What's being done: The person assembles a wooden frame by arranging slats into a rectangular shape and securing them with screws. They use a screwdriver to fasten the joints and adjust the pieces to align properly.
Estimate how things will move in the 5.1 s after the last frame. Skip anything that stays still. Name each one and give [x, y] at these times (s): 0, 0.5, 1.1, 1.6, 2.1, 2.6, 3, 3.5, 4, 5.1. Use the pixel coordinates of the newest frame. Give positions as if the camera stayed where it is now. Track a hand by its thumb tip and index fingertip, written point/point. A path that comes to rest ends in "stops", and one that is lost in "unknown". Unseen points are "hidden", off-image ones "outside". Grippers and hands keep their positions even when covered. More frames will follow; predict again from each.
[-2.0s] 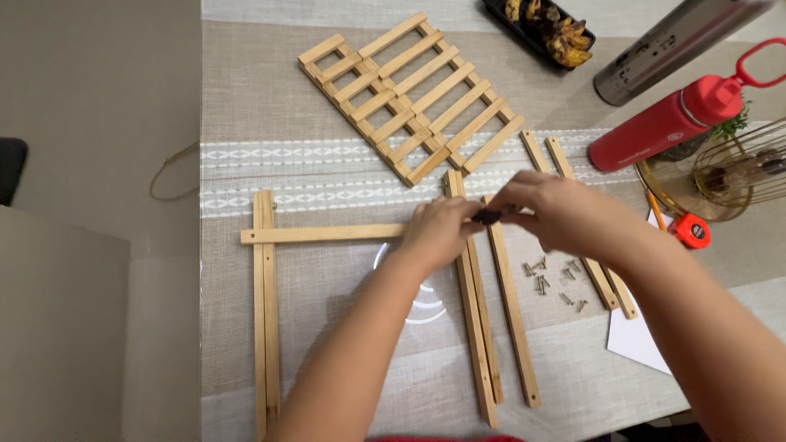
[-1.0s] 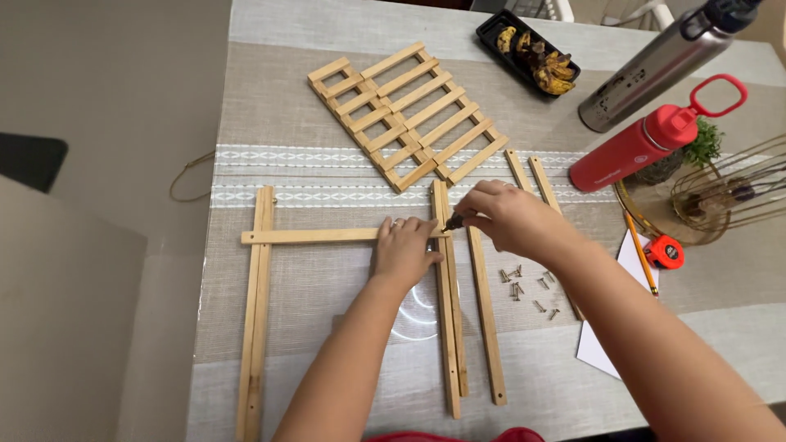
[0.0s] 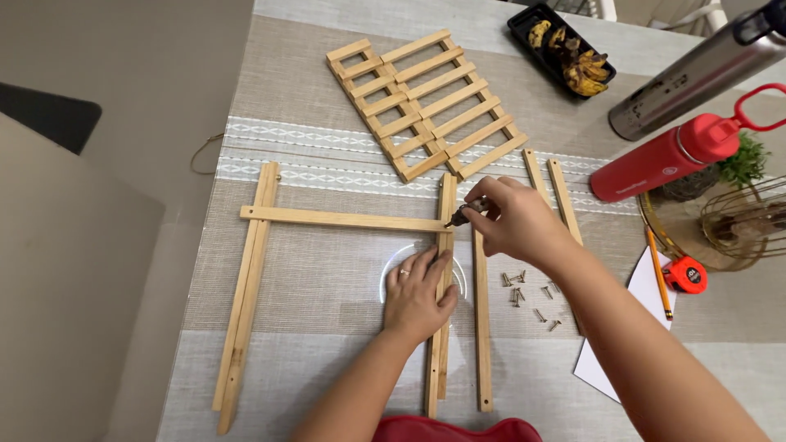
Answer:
black-handled screwdriver: [467, 212] [460, 213] [465, 210] [468, 212] [473, 217] [526, 204] [513, 389] [493, 414] [487, 416] [483, 217]
left hand: [452, 289]/[444, 252] [452, 289]/[445, 253] [452, 287]/[446, 252] [455, 292]/[448, 255] [457, 293]/[449, 257] [457, 297]/[440, 254] [444, 412]/[419, 345] [453, 434]/[431, 355] [452, 439]/[428, 359] [435, 275]/[437, 250]
right hand: [467, 218]/[471, 205] [454, 225]/[463, 206] [460, 205]/[478, 205] [461, 205]/[487, 208] [470, 205]/[494, 210] [539, 201]/[557, 198] [473, 343]/[474, 333] [447, 379]/[453, 351] [441, 378]/[449, 349] [493, 213]/[498, 206]

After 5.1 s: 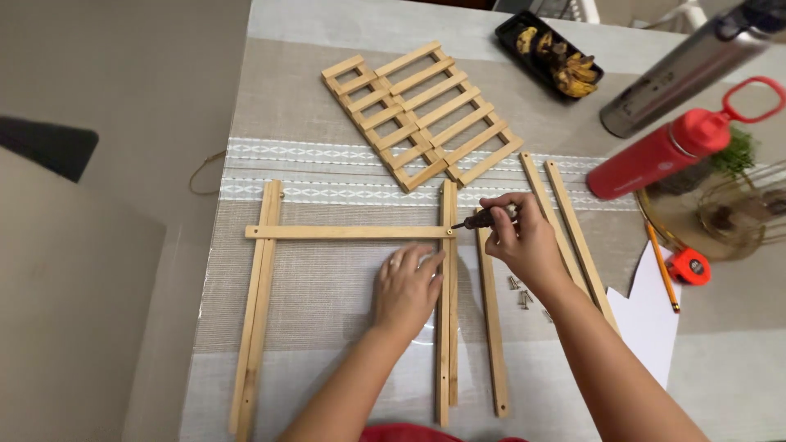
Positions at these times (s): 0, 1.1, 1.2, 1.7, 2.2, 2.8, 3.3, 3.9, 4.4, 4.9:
black-handled screwdriver: [484, 219] [461, 210] [460, 212] [465, 211] [466, 219] [467, 224] [465, 221] [520, 199] [553, 242] [530, 234]
paired wooden leg slats: [448, 301] [442, 283] [436, 282] [443, 239] [467, 300] [466, 301] [449, 297] [452, 301] stops
left hand: [442, 278]/[441, 254] [445, 229]/[443, 221] [445, 230]/[442, 222] [442, 239]/[436, 227] [471, 328]/[461, 296] [478, 295]/[435, 244] [459, 294]/[434, 246] [463, 297]/[436, 248] [445, 290]/[440, 263] [265, 313]/[253, 293]
right hand: [493, 214]/[497, 206] [461, 221]/[462, 200] [458, 222]/[461, 201] [460, 215]/[468, 201] [469, 224]/[469, 203] [467, 232]/[468, 212] [463, 230]/[468, 211] [523, 212]/[540, 193] [559, 256]/[572, 245] [553, 285]/[551, 276]

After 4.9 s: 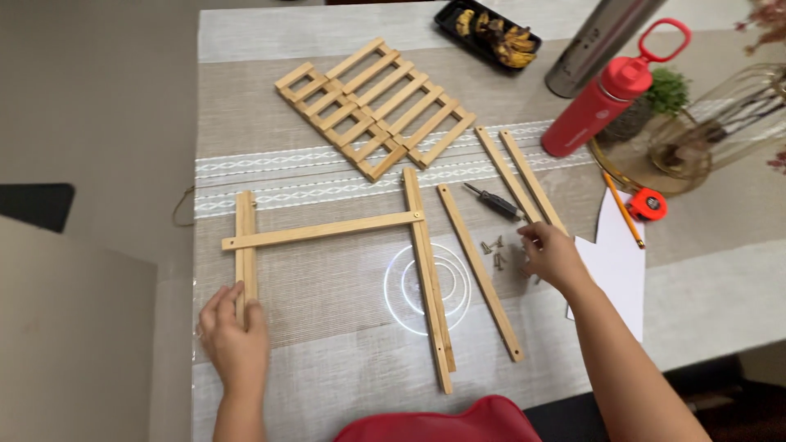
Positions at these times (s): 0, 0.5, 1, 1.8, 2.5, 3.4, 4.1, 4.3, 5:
wooden slat with end holes: [324, 230] [324, 230] [324, 230] [334, 213] [326, 217] stops
paired wooden leg slats: [246, 295] [265, 300] [279, 299] [268, 293] [271, 288] stops
small metal screw: hidden [511, 252] hidden hidden [234, 232] [236, 237] [235, 222] [237, 223] [237, 229]
left hand: [255, 304]/[242, 288] [262, 300]/[255, 276] [247, 273]/[238, 257] [244, 270]/[227, 245] [257, 276]/[233, 244] [263, 278]/[232, 246] stops
right hand: [524, 240]/[521, 232] [513, 254]/[519, 250] [367, 219]/[366, 205] [276, 210]/[268, 198] [243, 232]/[238, 226] [244, 240]/[237, 234] [249, 232]/[237, 220] [251, 232]/[239, 220] [260, 240]/[233, 229]

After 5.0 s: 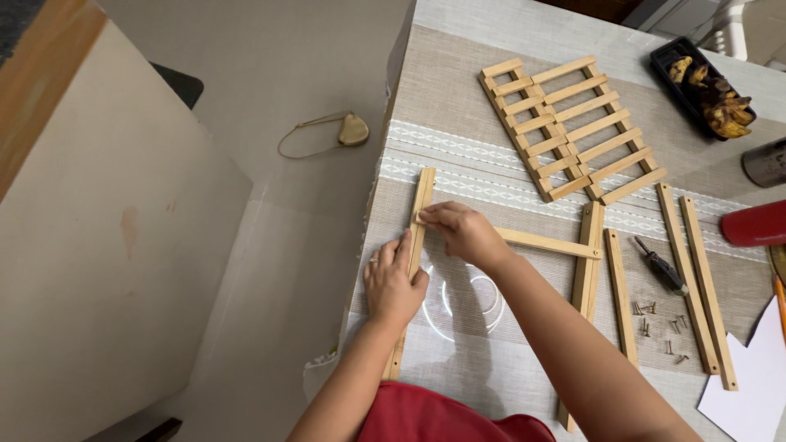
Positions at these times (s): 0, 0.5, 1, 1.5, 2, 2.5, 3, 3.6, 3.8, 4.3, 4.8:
black-handled screwdriver: [662, 268] [662, 268] [662, 268] [664, 259] [482, 225] [448, 211] [431, 214] [429, 215] [435, 217] hidden hidden
wooden slat with end holes: [510, 236] [513, 244] [498, 241] [509, 240] [494, 236] [467, 226] [440, 225] [435, 232] stops
paired wooden leg slats: [409, 273] [401, 296] [396, 284] [399, 278] [410, 238] [418, 205] [418, 203] [404, 295] stops
left hand: [422, 272]/[405, 231] [423, 235]/[419, 222] [421, 234]/[411, 229] [426, 227]/[414, 226] [426, 228]/[419, 220] [428, 223]/[420, 214] [427, 222]/[420, 214] [428, 242]/[429, 249] [463, 311]/[466, 314] [449, 289]/[455, 276] [393, 271]/[392, 244]
right hand: [438, 235]/[419, 216] [439, 245]/[422, 226] [575, 257]/[589, 226] [651, 269]/[668, 252] [492, 239]/[480, 219] [475, 215]/[445, 207] [428, 212]/[459, 211] [428, 225]/[436, 196] [444, 221]/[432, 188] [417, 223]/[434, 203] [405, 216]/[443, 214]

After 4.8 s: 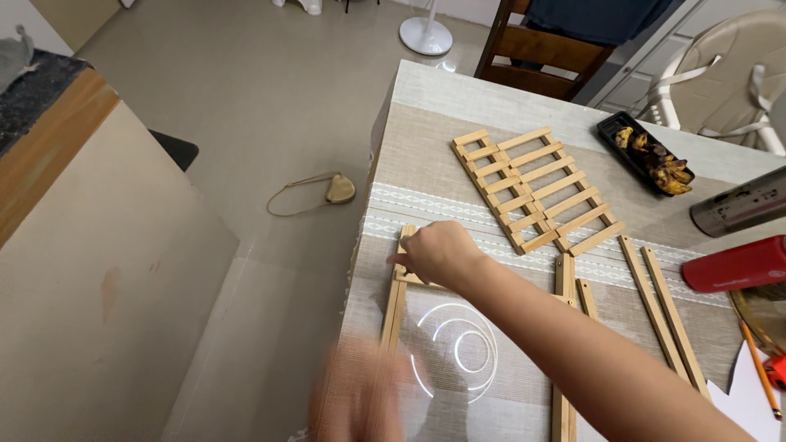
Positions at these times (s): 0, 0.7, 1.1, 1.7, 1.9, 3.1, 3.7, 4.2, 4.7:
black-handled screwdriver: hidden [424, 263] [420, 265] [415, 264] [419, 259] [404, 258] [412, 265] stops
paired wooden leg slats: [392, 329] [392, 329] [392, 329] [392, 329] [392, 329] [392, 329] [390, 349] stops
left hand: [379, 313]/[379, 287] [420, 271]/[419, 255] [425, 277]/[421, 262] [420, 273]/[413, 255] [416, 269]/[414, 255] [408, 266]/[409, 232] [405, 283]/[393, 258] [408, 280]/[393, 259] [402, 281]/[394, 266]
right hand: [391, 263]/[426, 261] [432, 270]/[424, 252] [413, 259]/[437, 251] [408, 251]/[430, 247] [416, 266]/[417, 245] [416, 269]/[411, 254] [402, 251]/[418, 245] [404, 262]/[422, 249] [393, 261]/[416, 248]

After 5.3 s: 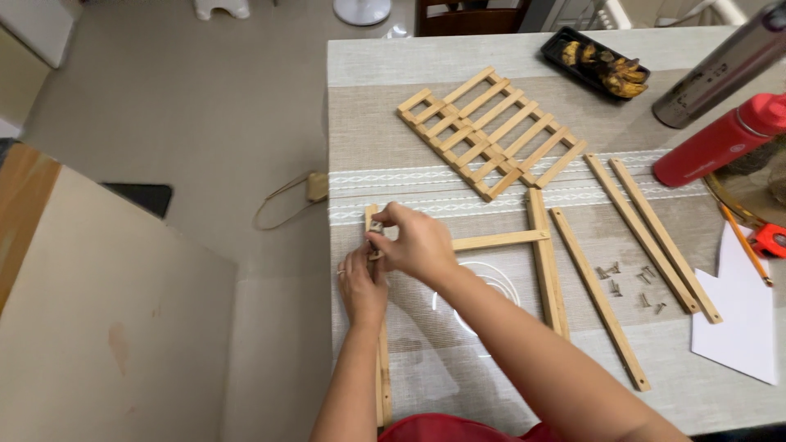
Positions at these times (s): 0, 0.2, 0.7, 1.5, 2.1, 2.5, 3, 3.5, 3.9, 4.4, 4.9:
black-handled screwdriver: [376, 236] [375, 230] [451, 197] [608, 222] [601, 227] stops
wooden slat with end holes: [463, 243] [463, 243] [463, 243] [505, 234] [485, 240] [473, 226] [464, 224] stops
paired wooden leg slats: [551, 295] [551, 295] [551, 295] [551, 295] [561, 290] [570, 277] [570, 277] [570, 277] [561, 273] [561, 276] [552, 274]
paired wooden leg slats: [381, 325] [382, 319] [385, 296] [393, 282] [374, 286] stops
wooden slat with end holes: [599, 298] [599, 298] [599, 298] [599, 298] [599, 298] [599, 298] [597, 276] [470, 347] [468, 350] [468, 353] [469, 345]
left hand: [381, 259]/[368, 246] [379, 261]/[369, 243] [387, 255]/[375, 244] [389, 259]/[382, 249] [385, 330]/[359, 303] [385, 297]/[353, 278] [368, 337]/[359, 326] [373, 352]/[369, 335] [386, 367]/[382, 347] stops
right hand: [365, 238]/[380, 223] [369, 232]/[384, 219] [464, 193]/[478, 179] [623, 244]/[630, 239] [568, 328]/[575, 283] [626, 299]/[621, 280] [626, 338]/[631, 314] [537, 368]/[505, 338] [586, 356]/[596, 316] [569, 381]/[585, 336] [557, 364]/[578, 346]

